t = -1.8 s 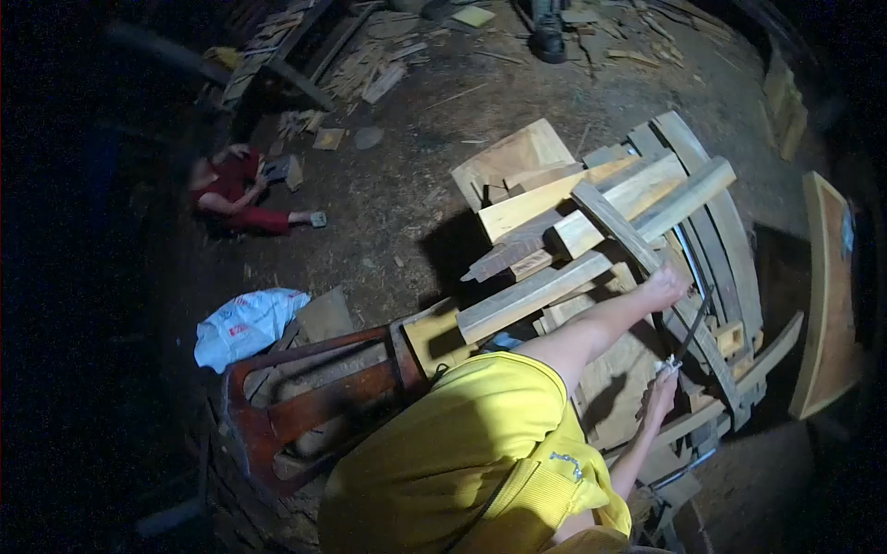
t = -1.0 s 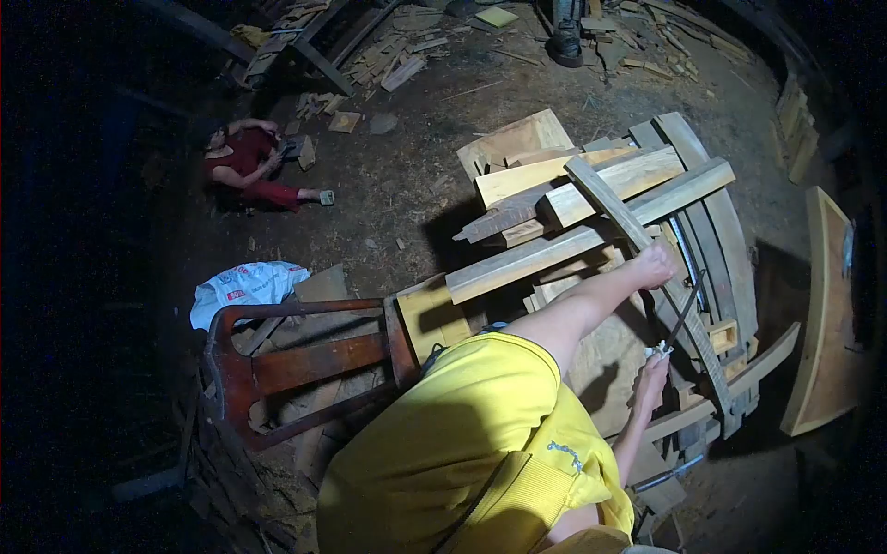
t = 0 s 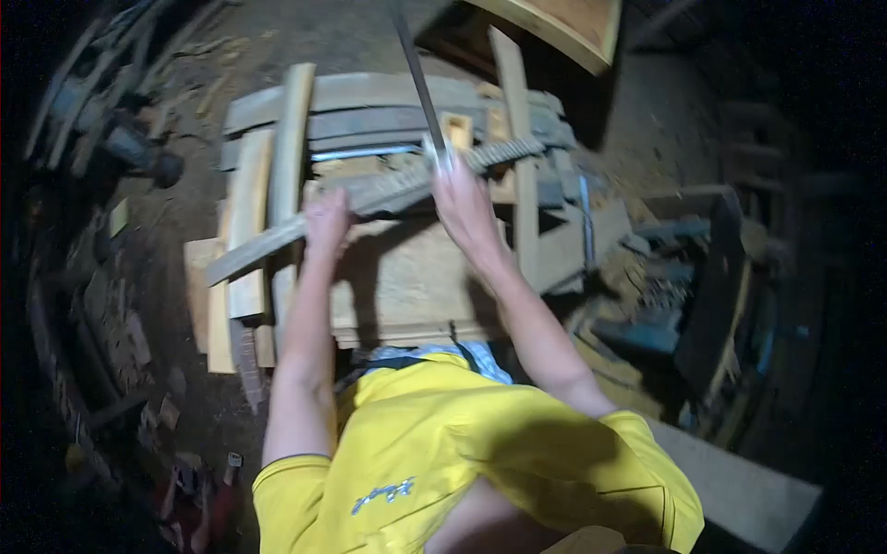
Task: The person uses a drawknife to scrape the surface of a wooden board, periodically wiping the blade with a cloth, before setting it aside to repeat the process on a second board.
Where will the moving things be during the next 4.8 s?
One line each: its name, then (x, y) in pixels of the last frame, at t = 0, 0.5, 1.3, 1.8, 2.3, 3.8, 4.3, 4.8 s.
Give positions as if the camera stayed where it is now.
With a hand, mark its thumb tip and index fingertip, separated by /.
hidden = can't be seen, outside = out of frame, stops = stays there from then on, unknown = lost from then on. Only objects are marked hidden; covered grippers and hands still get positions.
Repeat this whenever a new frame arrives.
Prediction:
long metal file with cloth-wrapped handle: (425, 100) (389, 195) (383, 200) (381, 203) (379, 194) (392, 226) (387, 208) (384, 206)
curved grey wooden slat with saw marks: (377, 198) (366, 194) (363, 196) (359, 197) (354, 201) (370, 196) (360, 198) (362, 198)
right hand: (440, 167)/(442, 157) (411, 239)/(415, 233) (406, 243)/(412, 239) (399, 238)/(403, 232) (399, 225)/(404, 228) (404, 233)/(408, 244) (407, 245)/(412, 237) (405, 242)/(408, 242)

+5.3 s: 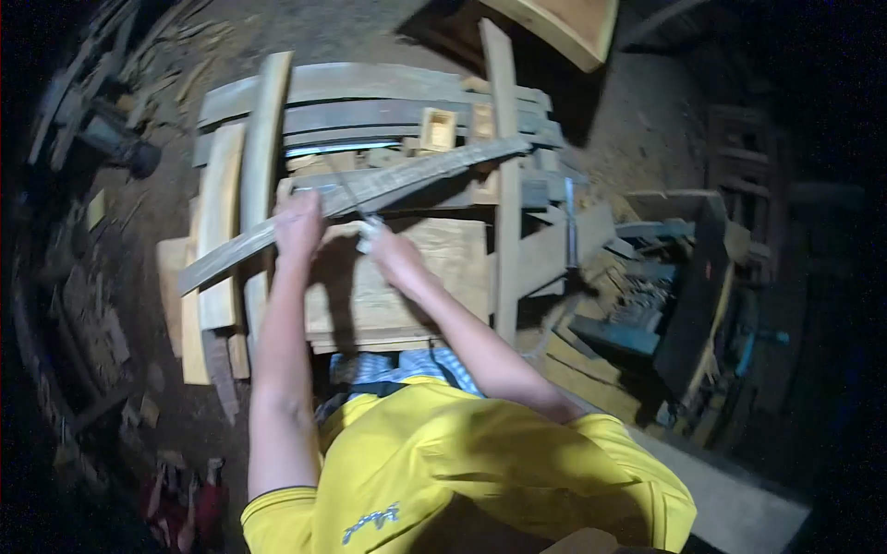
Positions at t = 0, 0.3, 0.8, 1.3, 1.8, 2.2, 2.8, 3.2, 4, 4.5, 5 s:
long metal file with cloth-wrapped handle: (355, 202) (373, 226) (380, 221) (372, 217) (362, 206) (374, 220) (339, 183) (349, 193) (375, 226) (368, 220) (345, 181)
curved grey wooden slat with saw marks: (353, 195) (335, 203) (333, 200) (334, 201) (330, 203) stops
right hand: (377, 242)/(378, 244) (396, 261)/(396, 261) (400, 262)/(398, 254) (397, 255)/(398, 249) (382, 244)/(383, 238) (396, 260)/(395, 251) (363, 220)/(369, 223) (373, 231)/(376, 229) (398, 269)/(401, 268) (391, 262)/(391, 257) (370, 221)/(375, 219)

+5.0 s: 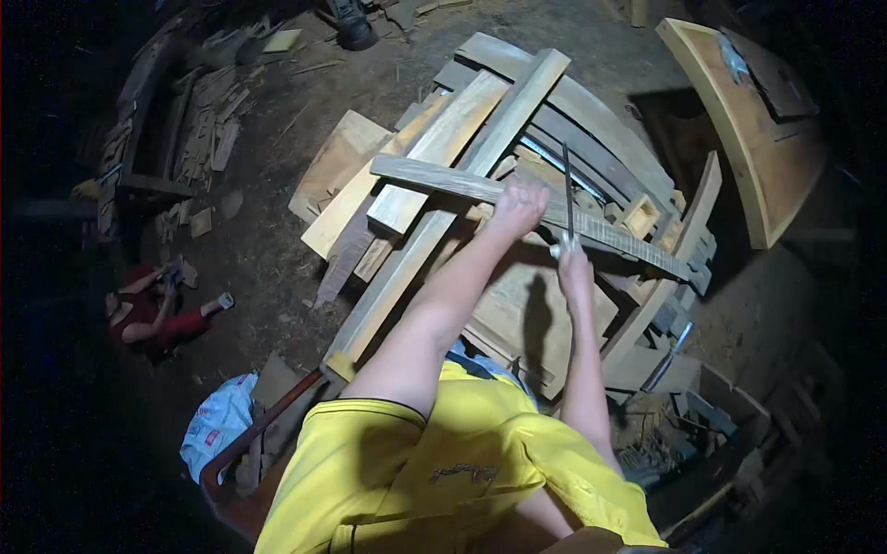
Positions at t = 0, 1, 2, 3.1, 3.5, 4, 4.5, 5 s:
long metal file with cloth-wrapped handle: (570, 204) (571, 204) (571, 242) (569, 206) (568, 210) (567, 206) stops
right hand: (567, 248)/(567, 250) (569, 241)/(569, 248) (566, 286)/(564, 284) (565, 248)/(564, 249) (565, 254)/(563, 254) (564, 243)/(562, 245) (561, 256)/(558, 258) (563, 244)/(562, 244)

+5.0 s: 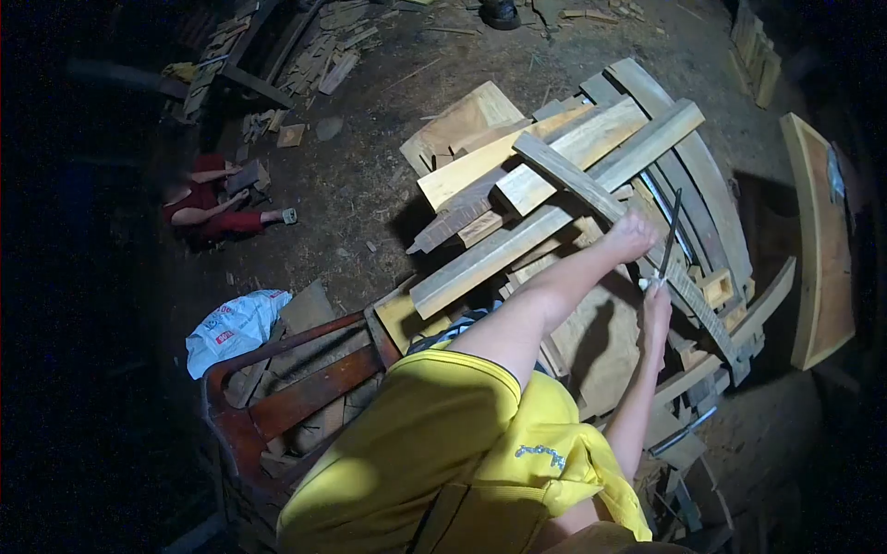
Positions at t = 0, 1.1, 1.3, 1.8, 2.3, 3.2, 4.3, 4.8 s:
long metal file with cloth-wrapped handle: (667, 249) (666, 259) (658, 281) (660, 278) (665, 260) (664, 264) (665, 257) (658, 284)
right hand: (653, 285)/(650, 285) (649, 294)/(649, 292) (637, 323)/(633, 322) (642, 315)/(640, 314) (647, 298)/(643, 301) (647, 306)/(647, 300) (651, 291)/(651, 293) (641, 319)/(639, 317)

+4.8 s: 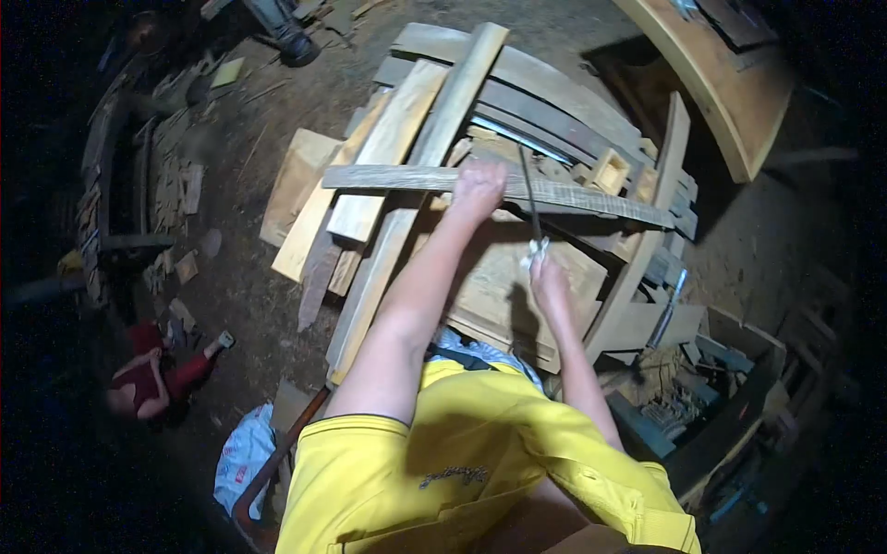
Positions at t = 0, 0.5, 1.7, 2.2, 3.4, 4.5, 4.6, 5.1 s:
long metal file with cloth-wrapped handle: (534, 213) (556, 224) (528, 213) (531, 221) (592, 275) (645, 252) (634, 241) (552, 240)
curved grey wooden slat with saw marks: (509, 186) (511, 188) (509, 189) (509, 186) (511, 186) (533, 268) (536, 270) (516, 257)
left hand: (494, 182)/(493, 177) (496, 191)/(496, 179) (492, 180)/(490, 176) (492, 178)/(491, 176) (501, 209)/(504, 178) (522, 285)/(518, 262) (523, 290)/(522, 262) (508, 277)/(504, 249)
right hand: (536, 256)/(536, 254) (553, 270)/(550, 268) (529, 263)/(530, 259) (532, 267)/(531, 265) (568, 321)/(572, 318) (621, 299)/(633, 289) (611, 292)/(624, 274) (574, 266)/(577, 241)

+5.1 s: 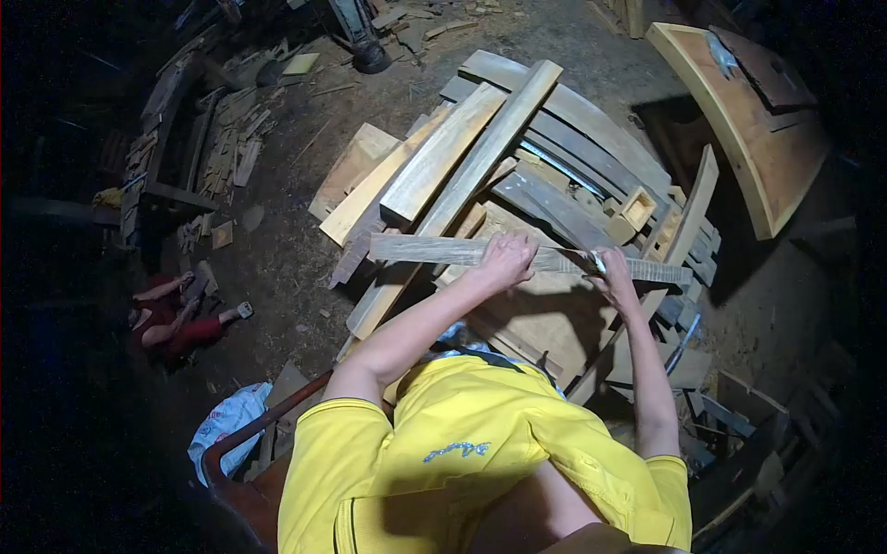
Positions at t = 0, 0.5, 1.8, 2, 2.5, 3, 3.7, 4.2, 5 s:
long metal file with cloth-wrapped handle: (575, 252) (605, 285) (606, 308) (604, 309) (609, 297) (596, 281) (598, 262) (570, 253) (571, 256)
curved grey wooden slat with saw marks: (541, 259) (556, 288) (557, 262) (555, 270) (568, 270) (565, 258) (577, 238) (570, 233) (566, 231)
short thick pale wood block: (445, 152) (443, 146) (363, 142) stops
left hand: (530, 274)/(531, 248) (463, 166)/(429, 125) (363, 158)/(346, 136) (362, 163)/(346, 141) (421, 149)/(404, 121) (463, 231)/(437, 196) (552, 221)/(565, 200) (555, 218)/(555, 214) (553, 220)/(555, 212)
right hand: (592, 279)/(597, 254) (617, 323)/(622, 298) (605, 345)/(622, 325) (606, 344)/(623, 325) (606, 334)/(620, 321) (601, 308)/(615, 291) (590, 284)/(598, 280) (557, 284)/(554, 290) (554, 285)/(550, 289)

